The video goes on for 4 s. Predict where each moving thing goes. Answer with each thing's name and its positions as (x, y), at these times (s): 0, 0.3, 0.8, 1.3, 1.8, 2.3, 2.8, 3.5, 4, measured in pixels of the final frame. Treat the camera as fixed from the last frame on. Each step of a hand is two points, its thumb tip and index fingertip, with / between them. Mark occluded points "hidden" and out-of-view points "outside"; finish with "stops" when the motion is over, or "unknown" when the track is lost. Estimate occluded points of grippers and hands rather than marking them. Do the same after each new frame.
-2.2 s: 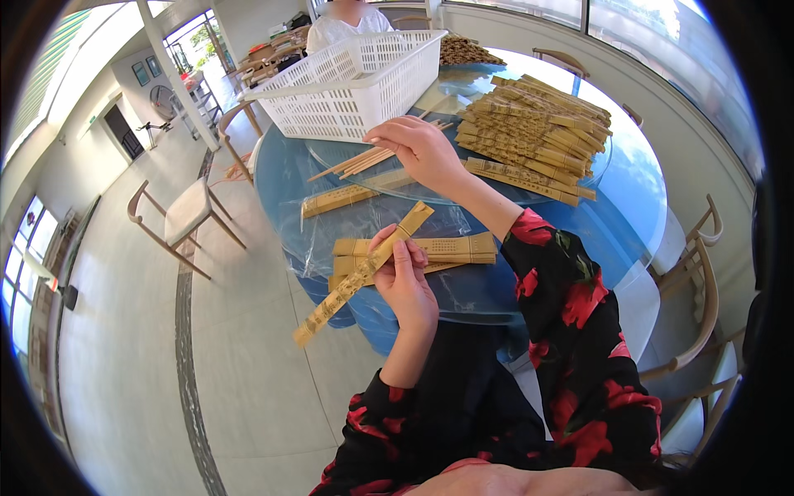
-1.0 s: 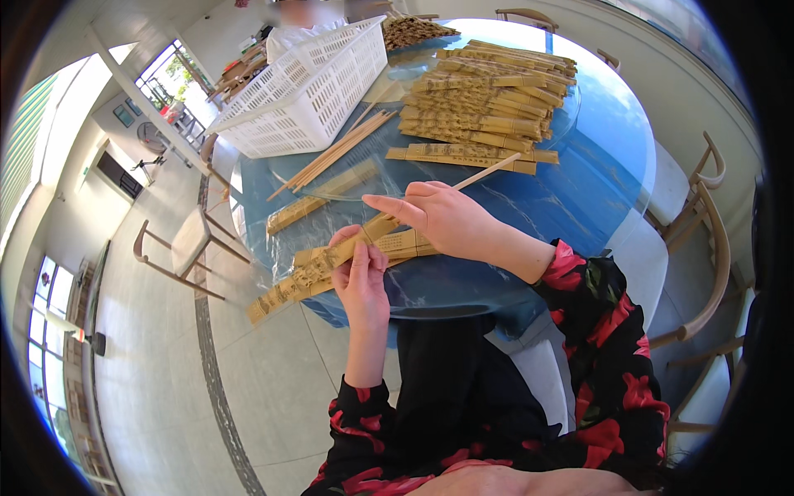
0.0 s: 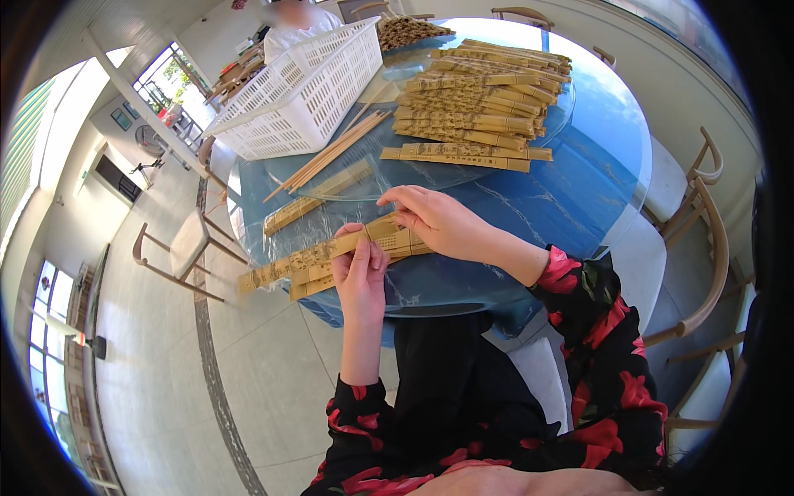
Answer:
printed tan paper chopstick sleeve: (314, 258) (316, 252) (340, 237) (340, 253) (343, 253) (339, 228) (458, 105) hidden hidden
wooden chopstick: (393, 216) (390, 234) hidden hidden hidden hidden hidden hidden hidden
left hand: (357, 238)/(356, 225) (349, 243)/(352, 229) (368, 245)/(379, 228) (261, 254)/(271, 234) (276, 248)/(283, 253) (298, 238)/(313, 213) (314, 233)/(332, 212) (396, 250)/(393, 227) (394, 246)/(391, 233)
right hand: (397, 218)/(385, 205) (398, 225)/(372, 230) (401, 249)/(370, 243) (405, 250)/(386, 255) (402, 255)/(378, 243) (402, 191)/(398, 200) (518, 99)/(519, 94) (420, 244)/(411, 225) (421, 226)/(415, 226)

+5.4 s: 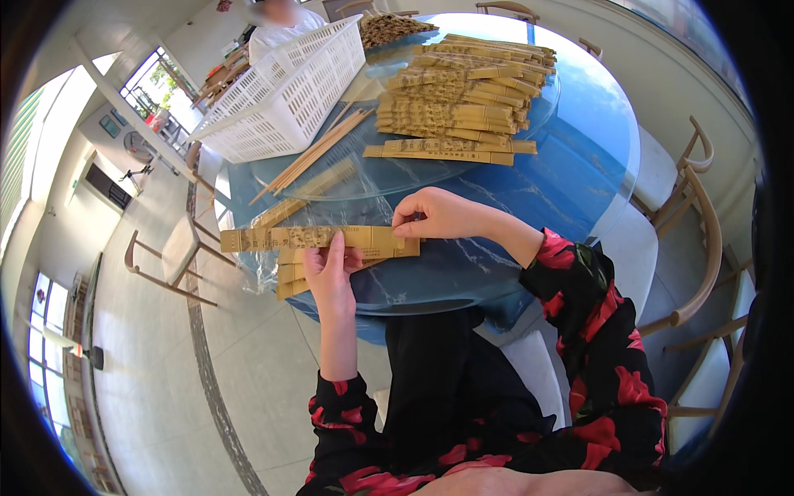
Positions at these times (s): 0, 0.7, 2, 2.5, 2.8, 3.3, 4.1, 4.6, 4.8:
printed tan paper chopstick sleeve: (313, 237) (341, 249) (337, 250) (338, 251) (335, 255) stops
wooden chopstick: hidden hidden hidden hidden hidden hidden (314, 158) (338, 153) (343, 151)
left hand: (337, 234)/(335, 234) (388, 257)/(379, 228) (384, 254)/(380, 228) (384, 255)/(380, 234) (388, 257)/(383, 233) (393, 256)/(383, 235) (395, 253)/(381, 235) (400, 252)/(387, 236) (401, 252)/(388, 236)
right hand: (393, 232)/(400, 234) (403, 242)/(405, 238) (397, 237)/(394, 228) (399, 240)/(395, 237) (398, 239)/(397, 235) (399, 239)/(402, 232) (354, 166)/(345, 158) (340, 160)/(336, 159) (339, 160)/(334, 159)

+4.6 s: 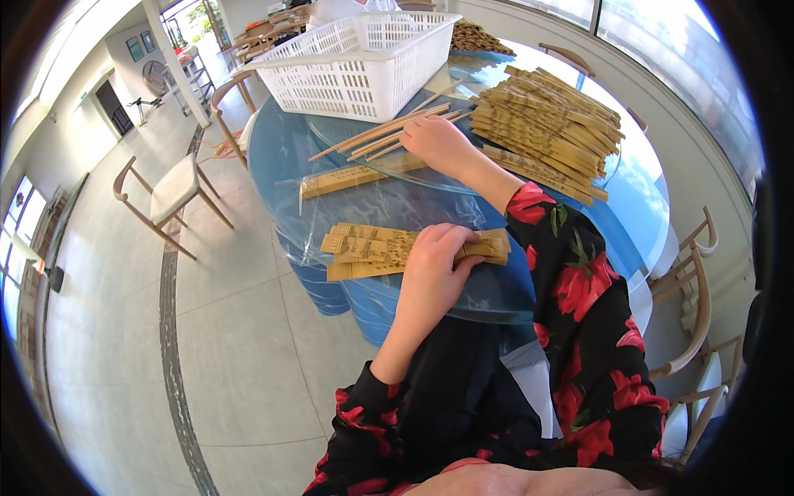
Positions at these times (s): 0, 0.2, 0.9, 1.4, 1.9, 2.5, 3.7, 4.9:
printed tan paper chopstick sleeve: (407, 244) (412, 244) (390, 246) (382, 247) (392, 247) (405, 243) (404, 252) (423, 247)
wooden chopstick: (419, 136) (424, 137) (538, 184) (529, 198) (515, 212) (516, 221) hidden hidden
left hand: (476, 257)/(471, 237) (476, 257)/(471, 238) (441, 244)/(436, 227) (429, 243)/(419, 227) (439, 240)/(434, 230) (454, 226)/(454, 225) (459, 236)/(457, 230) (473, 249)/(468, 231)
right hand: (416, 145)/(412, 142) (413, 144)/(408, 141) (514, 196)/(501, 181) (506, 214)/(495, 206) (488, 231)/(478, 218) (474, 240)/(468, 219) (482, 236)/(474, 229) (493, 199)/(492, 199)

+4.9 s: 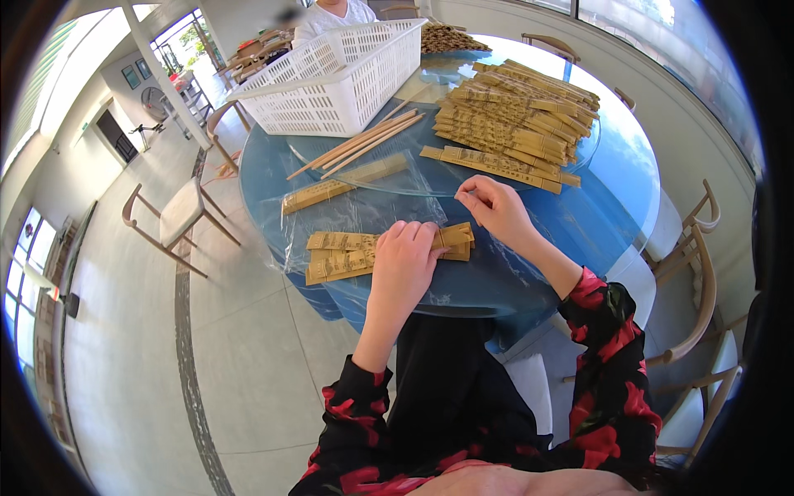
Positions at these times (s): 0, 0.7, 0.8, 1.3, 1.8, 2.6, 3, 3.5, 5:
printed tan paper chopstick sleeve: (391, 250) (390, 257) (390, 255) (377, 252) (372, 250) (374, 251) (372, 253) (366, 246) (388, 243)
wooden chopstick: (372, 145) (376, 151) (372, 149) (505, 170) (514, 185) (476, 205) (468, 212) (460, 211) hidden
left hand: (440, 247)/(433, 231) (455, 255)/(441, 233) (456, 253)/(442, 231) (423, 240)/(409, 228) (409, 237)/(394, 225) (415, 238)/(404, 225) (414, 240)/(406, 225) (397, 239)/(395, 219) (405, 247)/(412, 234)
right hand: (455, 198)/(457, 197) (368, 159)/(362, 156) (370, 161)/(360, 156) (486, 180)/(476, 172) (488, 201)/(480, 196) (464, 213)/(464, 194) (481, 193)/(477, 186) (478, 202)/(481, 204) (454, 235)/(428, 229)

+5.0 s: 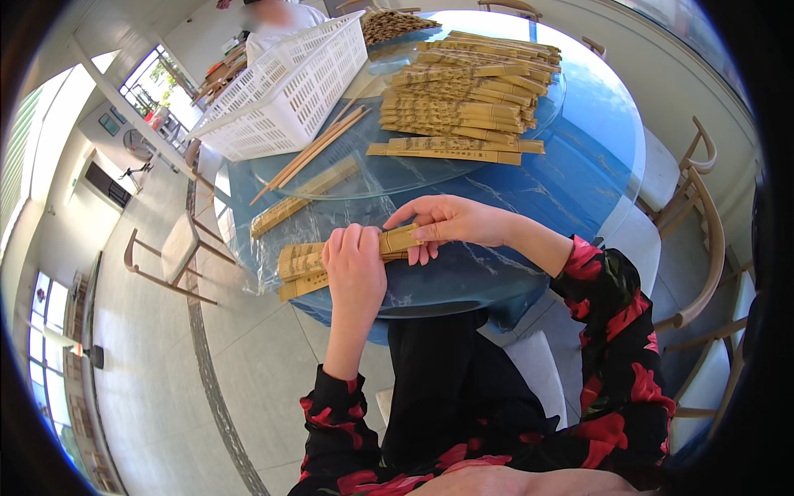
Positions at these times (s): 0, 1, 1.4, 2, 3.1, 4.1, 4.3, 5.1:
printed tan paper chopstick sleeve: (350, 249) (396, 205) (395, 209) (381, 224) (461, 63) hidden hidden hidden
wooden chopstick: (320, 149) (320, 149) (320, 149) (320, 149) (320, 149) (320, 149) (320, 149) (330, 173)
left hand: (371, 249)/(375, 235) (355, 243)/(350, 236) (353, 246)/(351, 242) (356, 245)/(354, 243) (362, 236)/(353, 220) (368, 238)/(365, 233) (323, 207)/(320, 198) (284, 222)/(283, 220)
right hand: (410, 230)/(387, 228) (452, 151)/(436, 160) (449, 155)/(434, 170) (430, 176)/(412, 194) (502, 65)/(496, 63) (395, 232)/(389, 226) (401, 232)/(393, 226) (376, 203)/(353, 179)

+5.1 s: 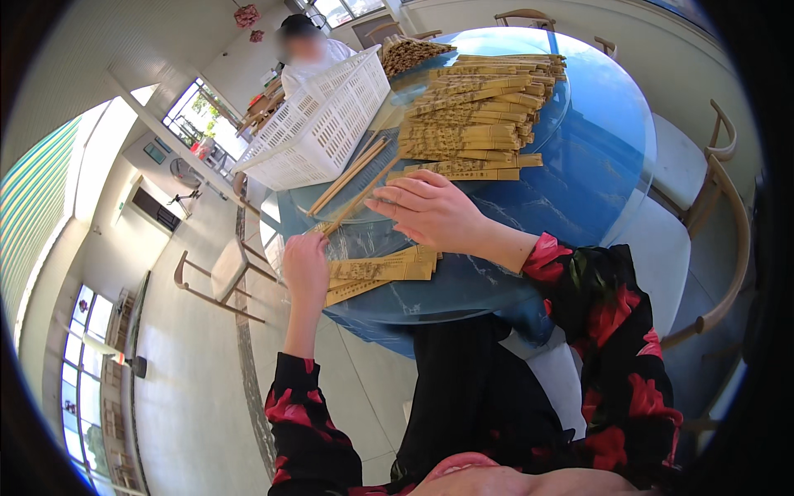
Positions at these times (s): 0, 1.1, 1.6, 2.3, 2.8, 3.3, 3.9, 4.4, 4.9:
wooden chopstick: (360, 198) (458, 212) (453, 226) (449, 229) (454, 231) (450, 236) (452, 234) (447, 237) (444, 238)
left hand: (321, 243)/(321, 241) (412, 281)/(406, 258) (410, 281)/(404, 259) (408, 278)/(398, 262) (404, 277)/(397, 262) (405, 278)/(397, 261) (406, 278)/(396, 259) (404, 280)/(391, 262) (423, 272)/(414, 247)
right hand: (395, 224)/(372, 203) (428, 225)/(435, 219) (426, 243)/(435, 240) (424, 250)/(427, 245) (433, 268)/(434, 253) (434, 270)/(434, 252) (433, 268)/(429, 247) (431, 269)/(430, 251) (431, 256)/(434, 251)

